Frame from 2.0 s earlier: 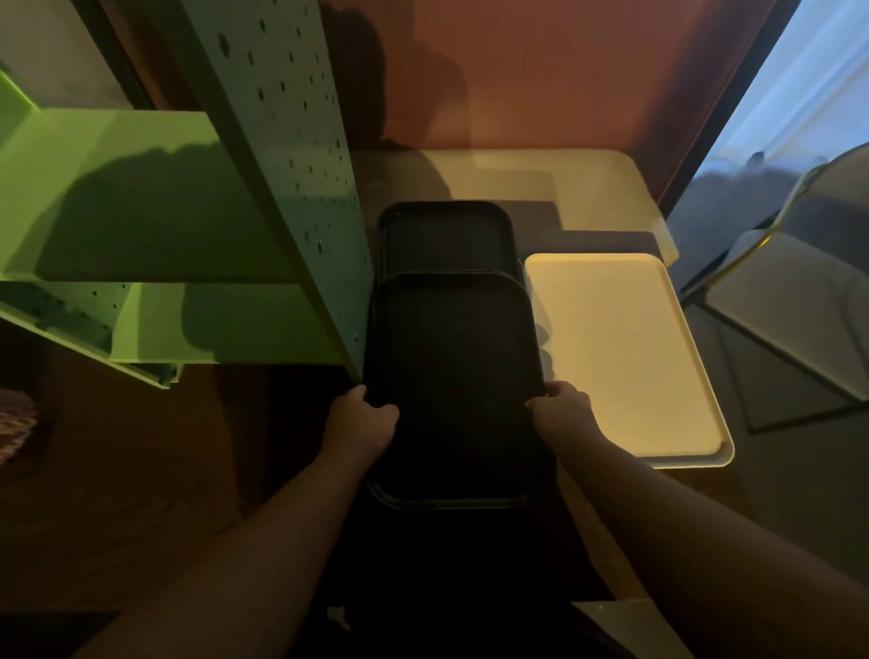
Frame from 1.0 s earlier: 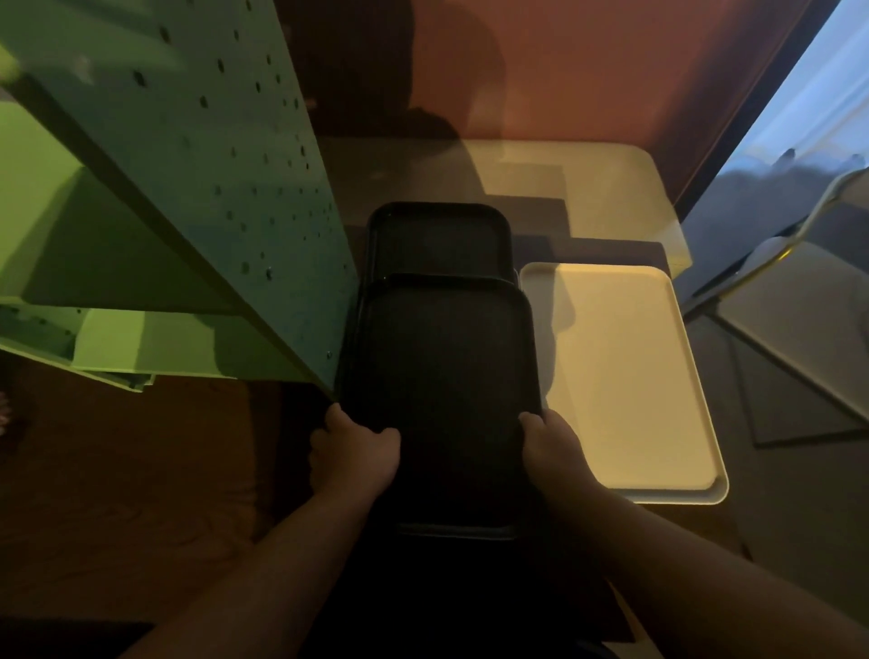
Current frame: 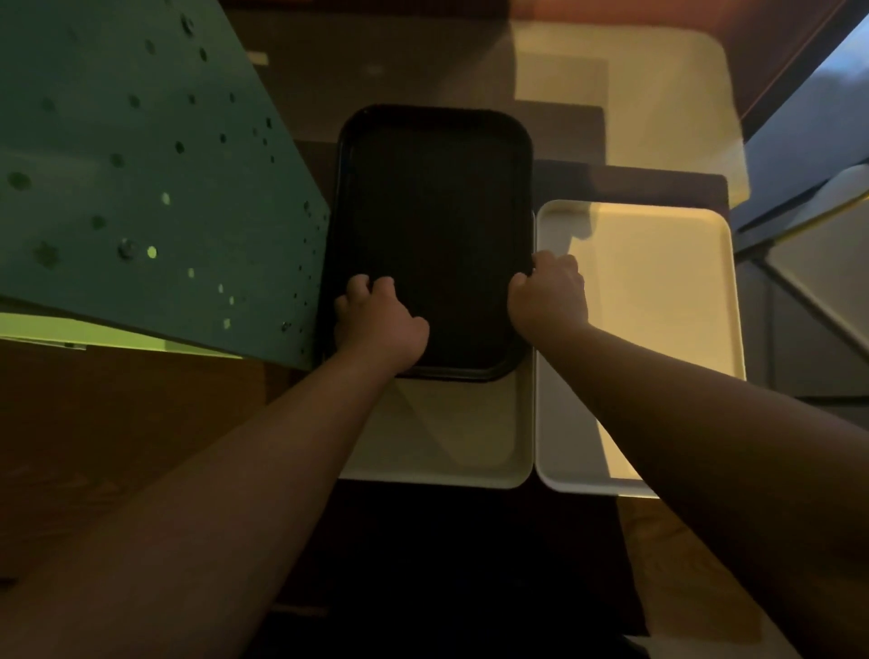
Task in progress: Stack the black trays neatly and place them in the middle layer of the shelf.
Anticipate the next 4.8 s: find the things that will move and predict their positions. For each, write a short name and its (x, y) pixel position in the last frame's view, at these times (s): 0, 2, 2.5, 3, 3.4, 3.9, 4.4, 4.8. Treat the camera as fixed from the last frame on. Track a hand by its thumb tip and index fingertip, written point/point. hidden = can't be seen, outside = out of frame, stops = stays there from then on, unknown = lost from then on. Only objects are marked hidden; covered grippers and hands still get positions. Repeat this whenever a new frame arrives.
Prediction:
black tray stack: (432, 238) hidden hidden hidden hidden outside outside outside
black tray stack: (432, 247) hidden hidden hidden outside outside outside outside

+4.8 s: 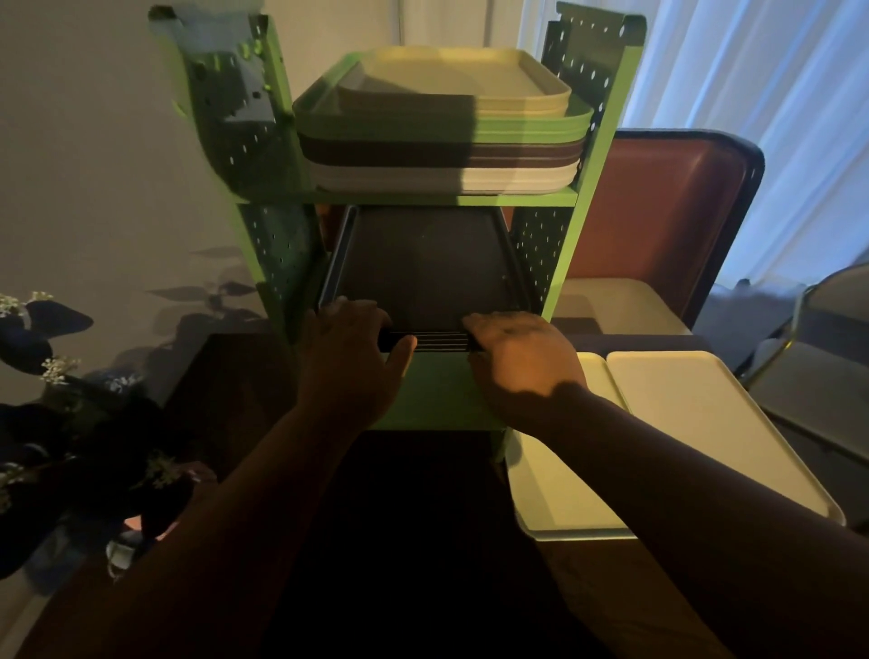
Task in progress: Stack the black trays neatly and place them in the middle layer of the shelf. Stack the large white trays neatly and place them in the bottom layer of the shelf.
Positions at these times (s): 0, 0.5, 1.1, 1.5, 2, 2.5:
black tray stack: (426, 280) (446, 282) stops
large white tray: (713, 432) (713, 432) (713, 432) (696, 432) (716, 412) (589, 416)
left hand: (410, 341)/(389, 325) (580, 413)/(586, 372) (735, 480)/(724, 436) (734, 494)/(720, 464) (774, 505)/(740, 458) (643, 474)/(623, 434)
right hand: (471, 343)/(458, 301) (620, 400)/(614, 369) (760, 452)/(769, 429) (788, 464)/(798, 455) (815, 428)/(818, 433) (672, 428)/(674, 429)

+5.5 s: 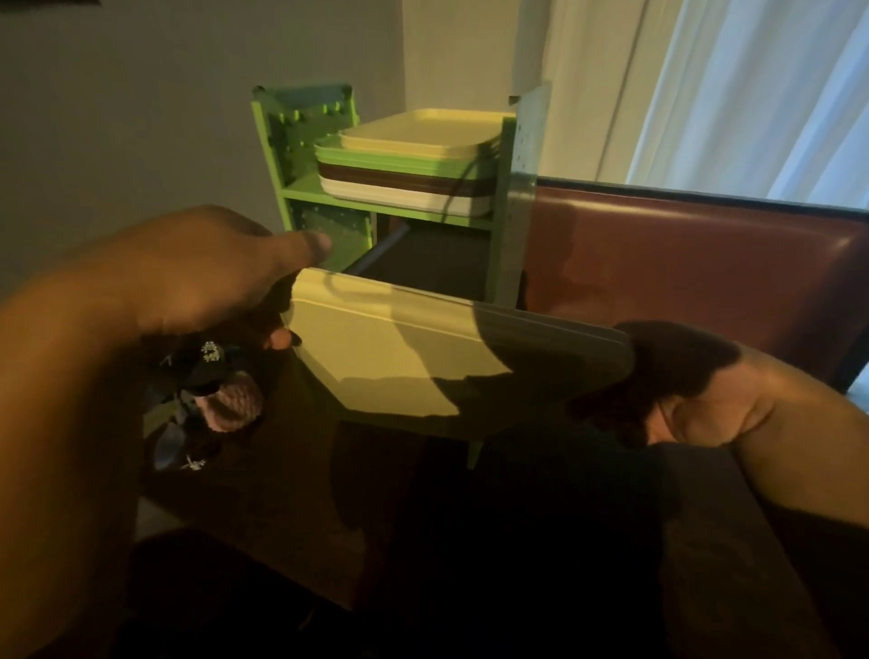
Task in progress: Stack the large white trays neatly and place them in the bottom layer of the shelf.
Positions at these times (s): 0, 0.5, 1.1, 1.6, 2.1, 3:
large white tray: (462, 326) (368, 341) (364, 361) (391, 385) (387, 379) (407, 383)
large cream-white tray: (455, 367) (375, 360) (345, 412) (362, 448) (358, 436) hidden
left hand: (344, 235)/(318, 303) (250, 305)/(244, 336) (281, 357)/(289, 348) (314, 401)/(323, 391) (318, 395)/(319, 388) (339, 389)/(339, 388)

